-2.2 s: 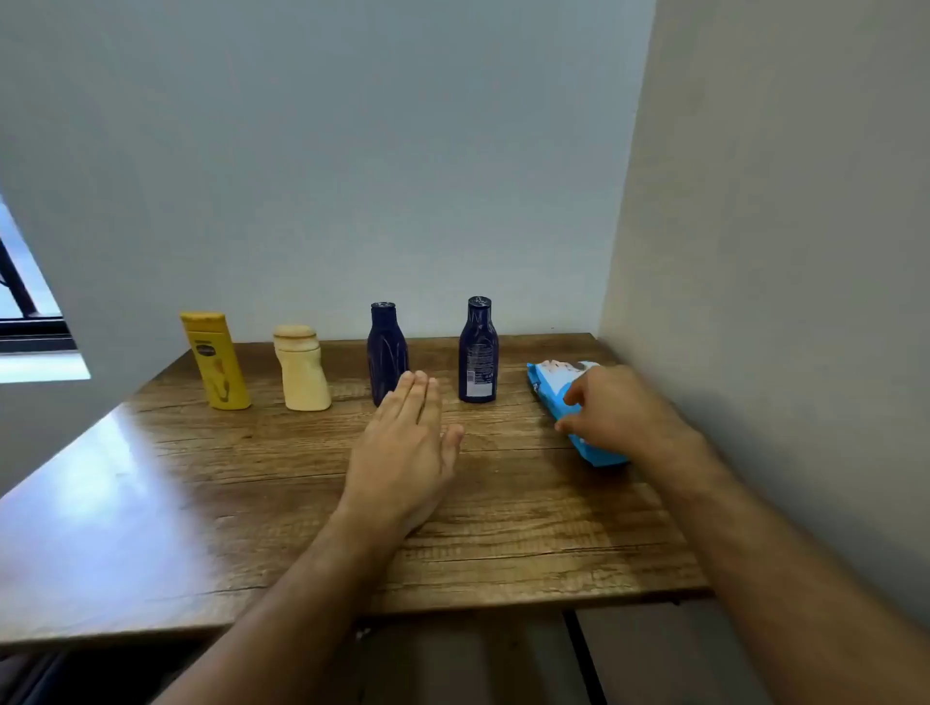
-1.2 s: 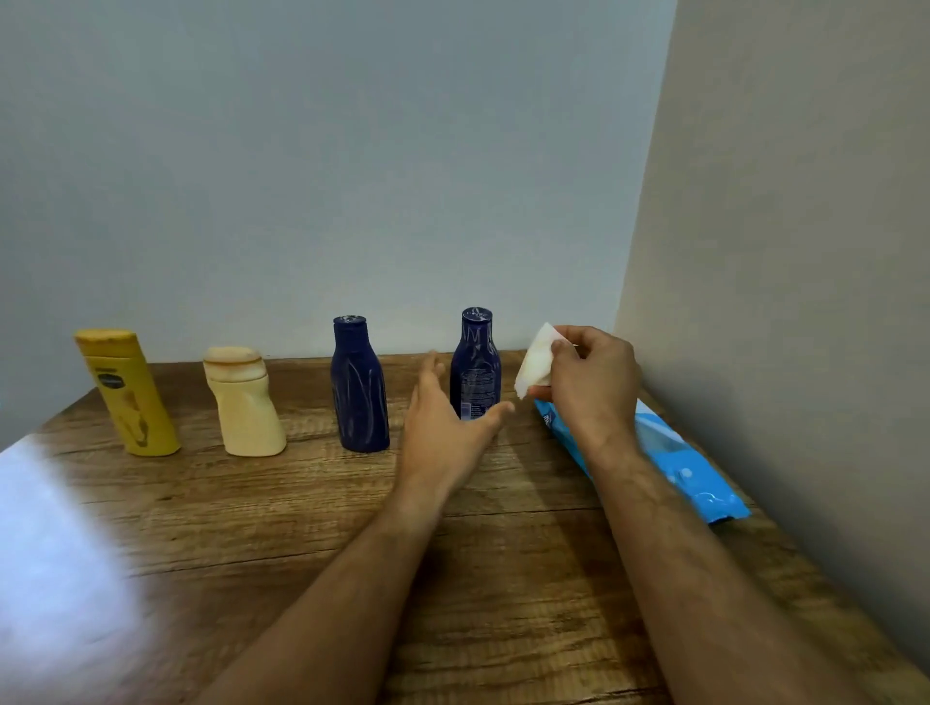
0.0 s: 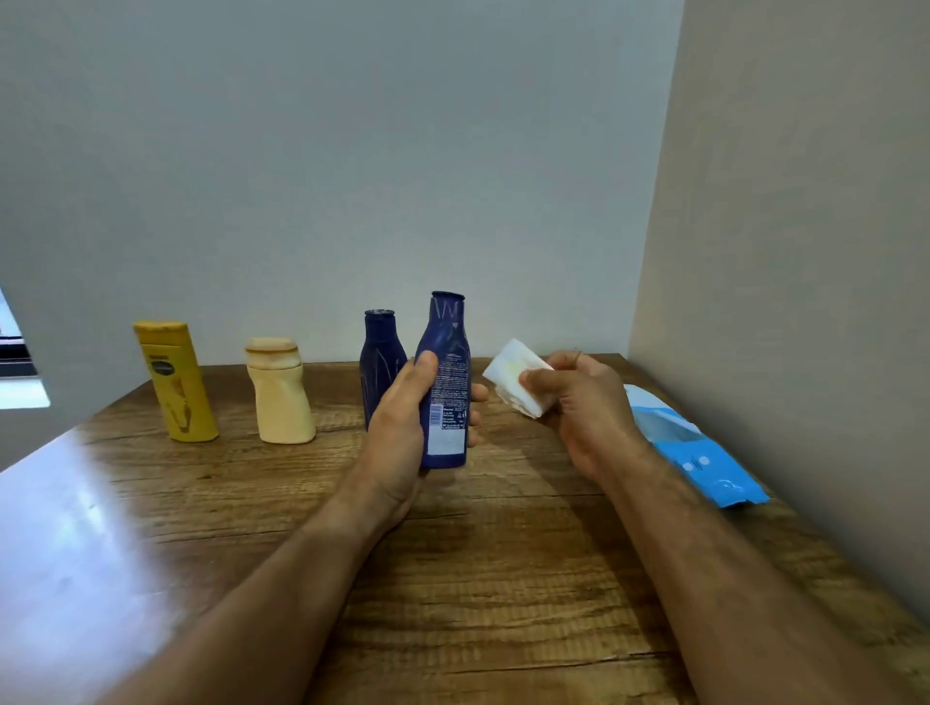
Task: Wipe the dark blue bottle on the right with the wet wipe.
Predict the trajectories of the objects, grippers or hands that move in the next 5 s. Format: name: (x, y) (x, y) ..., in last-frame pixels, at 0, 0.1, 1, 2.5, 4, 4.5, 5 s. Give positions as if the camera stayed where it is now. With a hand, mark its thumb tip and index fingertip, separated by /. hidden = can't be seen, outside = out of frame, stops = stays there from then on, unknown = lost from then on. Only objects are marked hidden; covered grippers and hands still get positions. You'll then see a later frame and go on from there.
dark blue lotion bottle: (445, 382) (449, 385) (446, 386) (481, 396) (482, 375) (494, 386) (492, 389)
white wet wipe: (517, 376) (517, 367) (469, 373) (500, 342) (493, 373) (525, 336) (516, 343)
left hand: (437, 356)/(465, 362) (430, 353)/(466, 363) (419, 353)/(470, 365) (457, 354)/(507, 379) (455, 355)/(497, 366) (475, 359)/(511, 373) (476, 360)/(508, 378)
right hand: (521, 378)/(536, 361) (522, 367)/(533, 336) (473, 393)/(466, 359) (505, 352)/(501, 322) (489, 379)/(485, 366) (533, 343)/(526, 317) (520, 349)/(515, 328)

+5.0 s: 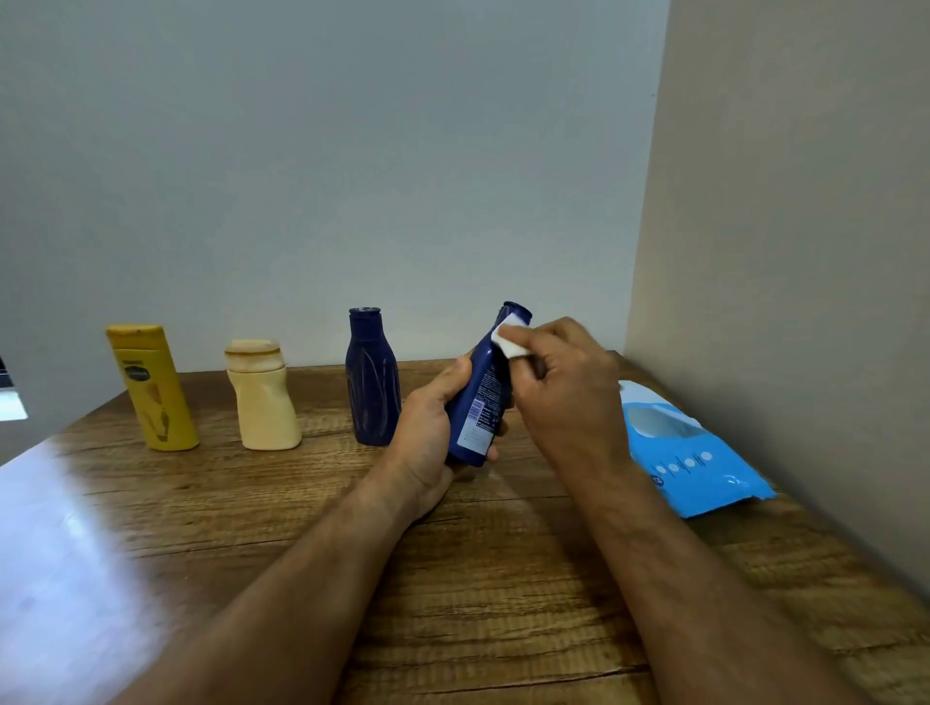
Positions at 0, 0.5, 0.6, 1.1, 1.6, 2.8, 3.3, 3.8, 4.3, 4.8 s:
dark blue lotion bottle: (487, 387) (486, 386) (491, 391) (491, 385) (484, 377) (488, 381) (475, 374) (481, 354) (494, 357) (490, 364)
white wet wipe: (510, 337) (510, 344) (537, 323) (520, 342) (495, 366) (514, 366) (505, 396) (503, 391) (511, 333) (505, 359)
left hand: (469, 357)/(503, 375) (468, 359)/(500, 364) (475, 365)/(506, 362) (504, 382)/(500, 349) (461, 349)/(502, 368) (490, 361)/(479, 357) (453, 351)/(488, 366) (457, 332)/(488, 343) (470, 338)/(508, 340) (471, 340)/(505, 346)
right hand: (515, 344)/(509, 321) (519, 351)/(509, 325) (537, 333)/(533, 309) (529, 351)/(517, 323) (491, 366)/(485, 356) (510, 367)/(503, 364) (499, 398)/(497, 405) (499, 397)/(482, 385) (520, 340)/(502, 324) (513, 367)/(498, 354)

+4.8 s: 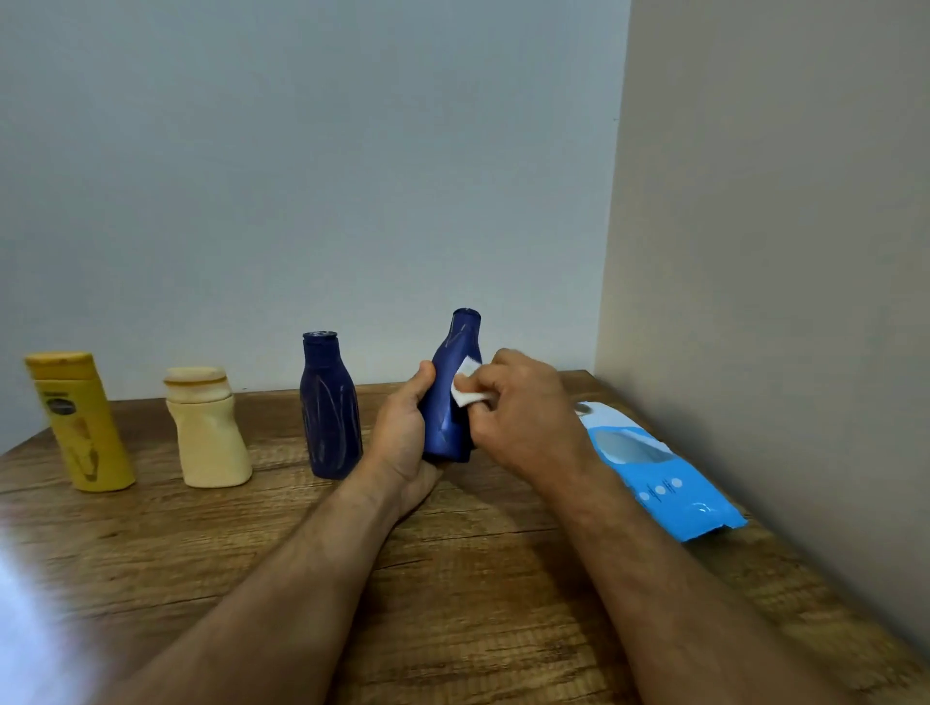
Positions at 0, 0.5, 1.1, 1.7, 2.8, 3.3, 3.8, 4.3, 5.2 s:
dark blue lotion bottle: (453, 388) (469, 394) (461, 391) (467, 407) (453, 392) (456, 390) (469, 391) (461, 394) (480, 403)
white wet wipe: (468, 384) (482, 358) (482, 344) (498, 344) (463, 429) (463, 432) (494, 367) (481, 399) (513, 346)
left hand: (433, 364)/(469, 369) (448, 369)/(484, 375) (443, 366)/(480, 379) (447, 375)/(485, 387) (427, 369)/(465, 379) (434, 363)/(461, 370) (445, 371)/(479, 376) (434, 377)/(450, 361) (515, 430)/(474, 363)
right hand: (476, 392)/(461, 378) (489, 363)/(474, 347) (483, 351)/(474, 335) (498, 345)/(488, 333) (460, 437)/(447, 437) (457, 444)/(448, 443) (494, 371)/(485, 362) (471, 401)/(471, 405) (519, 353)/(505, 333)

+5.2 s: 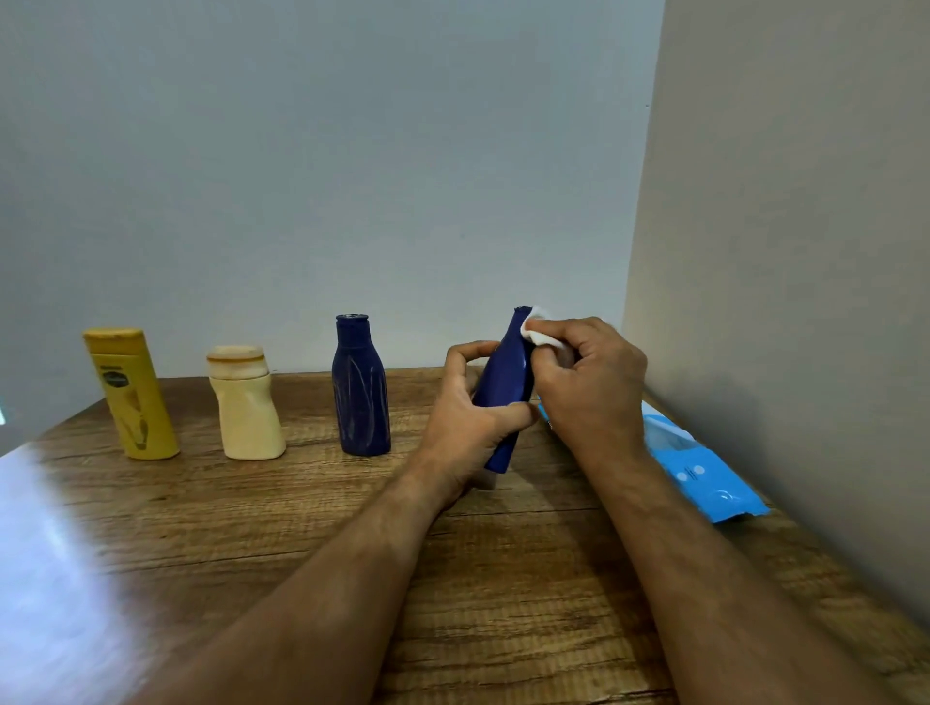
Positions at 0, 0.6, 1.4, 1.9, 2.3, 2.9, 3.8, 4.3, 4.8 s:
dark blue lotion bottle: (506, 387) (496, 388) (479, 376) (483, 379) (501, 382) (503, 386) (479, 382) (481, 388) (496, 396)
white wet wipe: (539, 331) (533, 337) (488, 403) (483, 407) (525, 340) (526, 338) (488, 393) (500, 397) (513, 356)
left hand: (539, 413)/(501, 348) (511, 399)/(514, 358) (456, 356)/(495, 366) (465, 359)/(500, 368) (483, 356)/(512, 364) (485, 369)/(500, 354) (468, 355)/(495, 362) (484, 362)/(488, 368) (487, 375)/(505, 374)
right hand: (545, 338)/(532, 318) (536, 348)/(522, 326) (486, 411)/(467, 403) (484, 420)/(462, 410) (536, 353)/(516, 332) (542, 352)/(519, 327) (476, 400)/(473, 396) (505, 406)/(480, 399) (520, 363)/(503, 349)

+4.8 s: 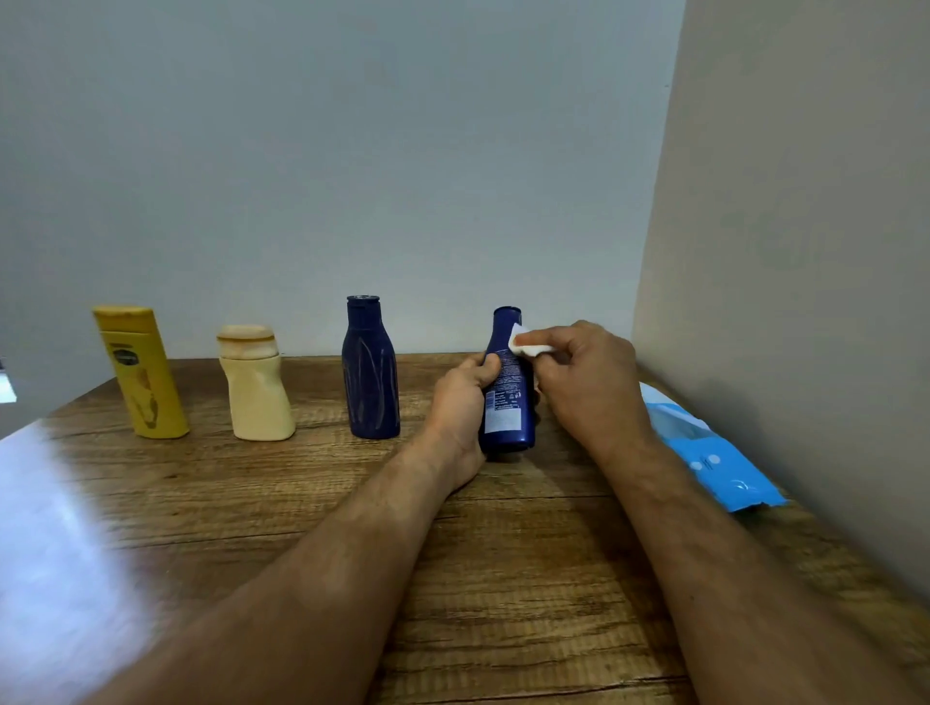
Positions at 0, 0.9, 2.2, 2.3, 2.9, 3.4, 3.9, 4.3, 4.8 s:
dark blue lotion bottle: (507, 382) (499, 374) (518, 338) (528, 342) (526, 342) (514, 346) (503, 368) (503, 360) (511, 360)
white wet wipe: (526, 342) (522, 339) (549, 308) (552, 298) (551, 302) (551, 302) (513, 344) (507, 369) (528, 341)
left hand: (499, 361)/(517, 359) (534, 397)/(494, 328) (509, 374)/(514, 301) (503, 376)/(520, 308) (508, 378)/(517, 310) (539, 379)/(506, 303) (499, 354)/(526, 347) (482, 346)/(511, 348) (489, 352)/(515, 349)
right hand: (533, 349)/(517, 334) (519, 345)/(511, 330) (554, 314)/(549, 293) (555, 313)/(550, 293) (559, 317)/(550, 295) (548, 313)/(547, 292) (507, 350)/(500, 335) (513, 379)/(488, 365) (538, 353)/(517, 335)

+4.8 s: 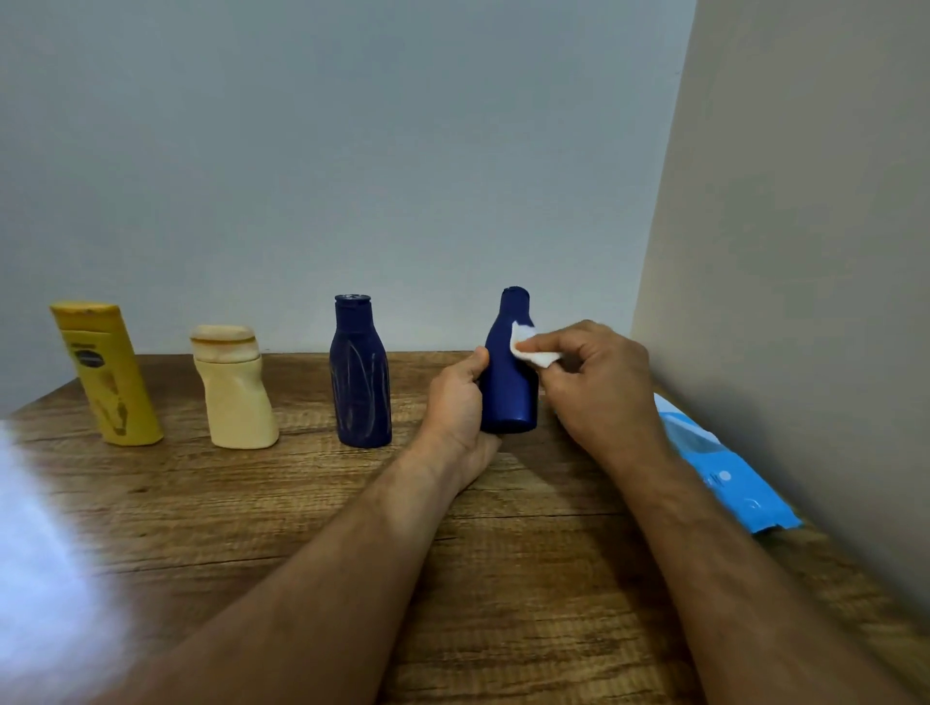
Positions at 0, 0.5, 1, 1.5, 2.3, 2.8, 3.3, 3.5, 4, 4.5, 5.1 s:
dark blue lotion bottle: (510, 363) (521, 371) (516, 380) (512, 356) (512, 324) (523, 330) (530, 366) (522, 383) (511, 378) (521, 388) (515, 378)
white wet wipe: (529, 346) (561, 321) (531, 335) (546, 308) (576, 302) (582, 295) (585, 310) (576, 320) (565, 324) (576, 335) (596, 335)
left hand: (486, 355)/(514, 352) (513, 350)/(537, 361) (512, 360)/(537, 354) (536, 398)/(514, 296) (496, 366)/(505, 269) (521, 372)/(510, 269) (547, 389)/(551, 318) (521, 390)/(529, 303) (536, 359)/(524, 346) (513, 354)/(545, 364) (532, 392)/(529, 344)
right hand: (539, 358)/(518, 339) (556, 317)/(552, 306) (534, 344)/(523, 326) (562, 327)/(538, 295) (574, 299)/(574, 277) (581, 297)/(581, 273) (577, 300)/(572, 285) (561, 309)/(554, 301) (557, 316)/(550, 313) (562, 320)/(549, 330) (595, 315)/(590, 313)

